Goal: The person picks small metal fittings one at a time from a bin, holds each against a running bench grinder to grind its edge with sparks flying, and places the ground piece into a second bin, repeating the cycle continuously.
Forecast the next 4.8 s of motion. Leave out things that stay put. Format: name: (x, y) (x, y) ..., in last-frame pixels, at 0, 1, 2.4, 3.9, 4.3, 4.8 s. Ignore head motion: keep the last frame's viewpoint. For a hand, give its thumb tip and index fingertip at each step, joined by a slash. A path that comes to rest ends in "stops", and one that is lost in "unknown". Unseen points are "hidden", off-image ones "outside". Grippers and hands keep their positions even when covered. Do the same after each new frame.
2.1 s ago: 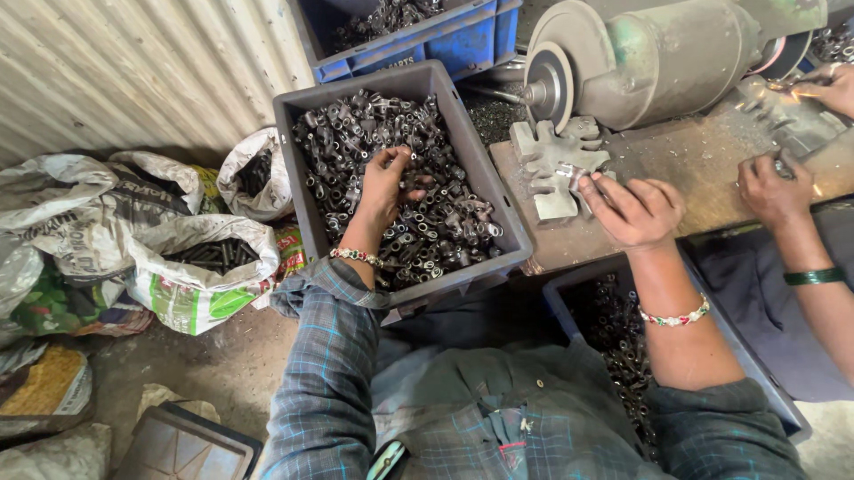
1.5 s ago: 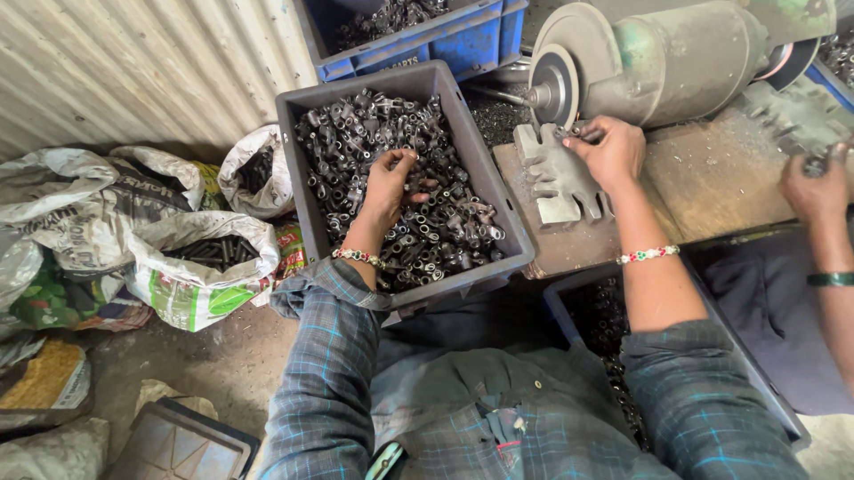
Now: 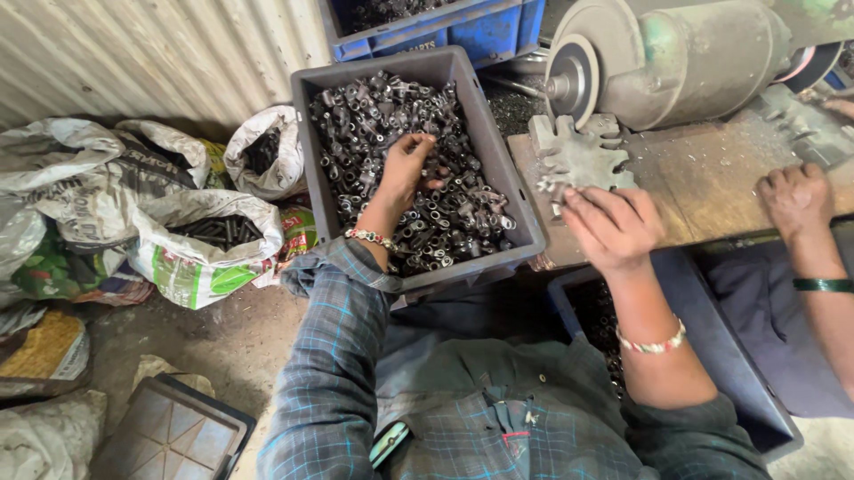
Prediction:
small metal fitting: (416, 144) (449, 182) (602, 166) (608, 121) (604, 127) (612, 152)
left hand: (434, 134)/(435, 138) (455, 148)/(474, 146) (441, 135)/(453, 142) stops
right hand: (564, 201)/(568, 200) (459, 207)/(459, 169) (585, 176)/(601, 160) (586, 130)/(605, 122) (584, 134)/(607, 132) (609, 158)/(609, 152)

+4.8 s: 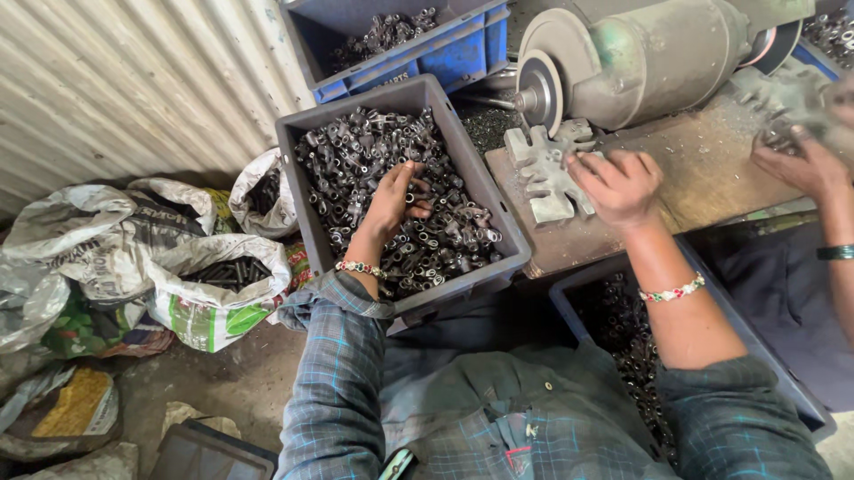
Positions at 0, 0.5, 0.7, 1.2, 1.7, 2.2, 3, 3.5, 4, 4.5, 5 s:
small metal fitting: (574, 159) (573, 129) (565, 134) (561, 179) (538, 210) (441, 18) hidden hidden hidden hidden hidden
small metal fitting: hidden hidden hidden hidden hidden hidden (482, 187) (586, 170) (575, 143) (572, 132) (576, 128)
left hand: (410, 161)/(424, 165) (408, 163)/(420, 168) (407, 164)/(419, 168) (413, 163)/(427, 168) (412, 165)/(424, 171) (410, 159)/(428, 162) (416, 162)/(447, 160) (417, 158)/(444, 156) stops
right hand: (573, 164)/(571, 159) (556, 140)/(574, 130) (549, 140)/(570, 136) (563, 184)/(567, 183) (541, 204)/(546, 203) (473, 157)/(478, 123) (490, 181)/(479, 177) (571, 175)/(580, 151) (557, 151)/(576, 145) (556, 142)/(572, 129) (554, 138)/(572, 127)

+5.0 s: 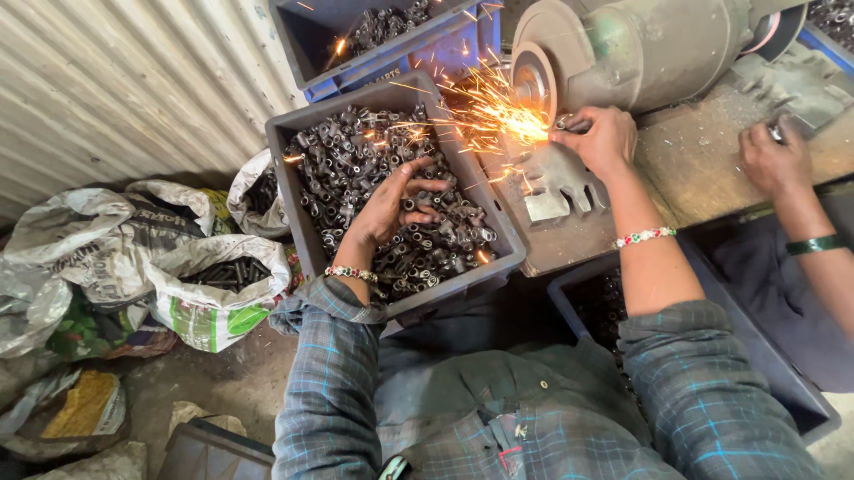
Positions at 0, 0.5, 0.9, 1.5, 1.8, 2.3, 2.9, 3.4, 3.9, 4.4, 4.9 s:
small metal fitting: (570, 124) (567, 150) (564, 129) (558, 137) (556, 132) (569, 136) (537, 199) (434, 42) hidden hidden hidden
small metal fitting: (410, 204) (411, 207) (410, 207) (410, 208) (409, 208) (409, 208) hidden hidden (438, 206) (524, 201) (572, 169)
left hand: (407, 164)/(430, 161) (411, 168)/(432, 165) (409, 166)/(432, 165) (412, 168)/(434, 166) (412, 169)/(434, 168) (410, 170)/(432, 169) (430, 194)/(440, 182) (424, 184)/(440, 171) (427, 187)/(449, 175) (412, 165)/(436, 160) (409, 171)/(430, 164)
right hand: (547, 134)/(566, 123) (573, 154)/(574, 153) (544, 137)/(563, 126) (555, 143)/(563, 137) (543, 134)/(560, 129) (554, 142)/(574, 138) (539, 201)/(539, 200) (471, 164)/(477, 124) (428, 221)/(436, 200) (515, 213)/(530, 196) (562, 179)/(569, 159)

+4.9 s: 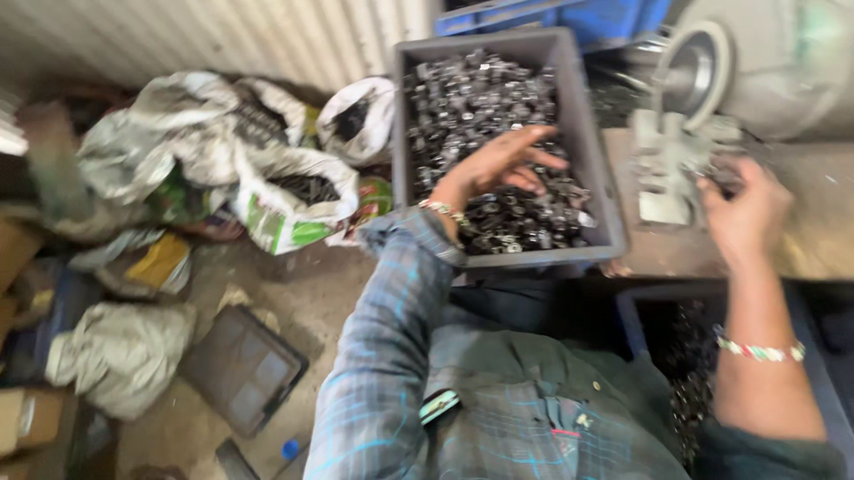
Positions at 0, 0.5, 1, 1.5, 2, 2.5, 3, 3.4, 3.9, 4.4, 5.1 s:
small metal fitting: (718, 175) (713, 165) (711, 140) (704, 131) (715, 123) (719, 160) (720, 132) (712, 133) (699, 203) (605, 239) hidden
left hand: (536, 128)/(556, 128) (538, 134)/(553, 133) (537, 132)/(554, 134) (534, 133)/(551, 134) (532, 133)/(549, 135) (536, 133)/(553, 137) (534, 132)/(550, 139) (535, 132)/(550, 138) (519, 122)/(525, 118) (492, 108)/(492, 104) (497, 125)/(445, 96)
right hand: (700, 182)/(718, 162) (683, 165)/(706, 160) (690, 136)/(716, 140) (692, 131)/(718, 127) (690, 126)/(717, 127) (732, 168)/(730, 170) (694, 132)/(723, 127) (692, 131)/(715, 135) (702, 202)/(698, 203) (623, 259)/(631, 252) (624, 229)/(632, 220)

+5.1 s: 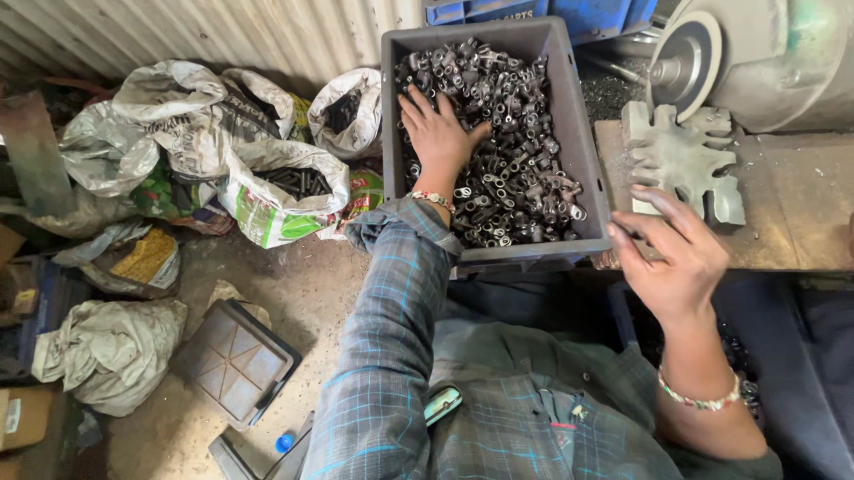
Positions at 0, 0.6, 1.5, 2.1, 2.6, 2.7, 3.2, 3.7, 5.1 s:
handful of metal fittings: hidden hidden hidden hidden hidden hidden (491, 147) (511, 126) (484, 118)
small metal fitting: hidden hidden hidden hidden hidden hidden hidden (546, 132) (686, 186)
left hand: (489, 116)/(435, 87) (510, 144)/(456, 91) (511, 179)/(490, 129) (509, 180)/(505, 133) (494, 173)/(510, 149) (497, 171)/(511, 151) (495, 173)/(497, 140) (533, 131)/(524, 109) (518, 117)/(501, 111)
right hand: (615, 222)/(623, 213) (664, 277)/(674, 270) (688, 301)/(696, 297) (681, 308)/(687, 300) (678, 317)/(685, 313) (679, 319)/(685, 313) (704, 321)/(712, 315) (535, 172)/(576, 115) (692, 190)/(685, 171)

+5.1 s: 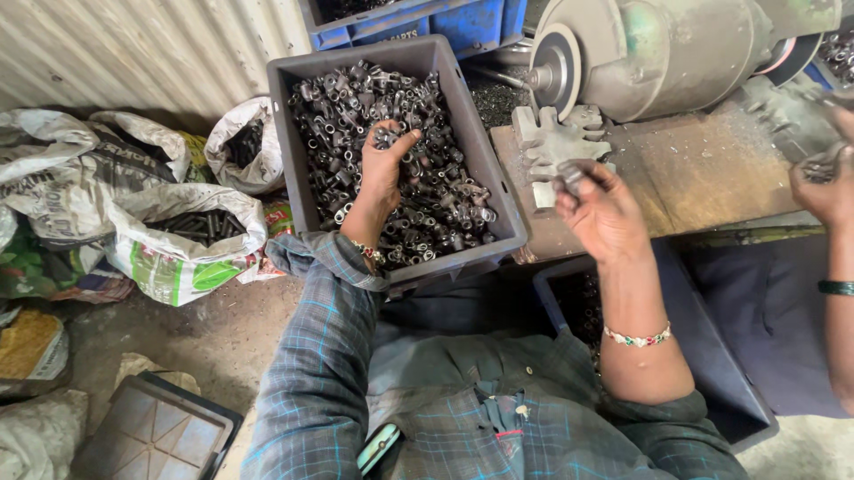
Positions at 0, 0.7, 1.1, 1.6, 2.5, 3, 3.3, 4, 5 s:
small metal fitting: (572, 179) (588, 139) (577, 123) (573, 121) (584, 138) (580, 118) (577, 120) (579, 164) (566, 150)
right hand: (578, 182)/(570, 166) (570, 143)/(589, 136) (564, 126)/(584, 122) (564, 127)/(584, 116) (582, 143)/(589, 134) (562, 122)/(584, 121) (559, 122)/(582, 127) (585, 165)/(582, 171) (546, 154)/(577, 150)

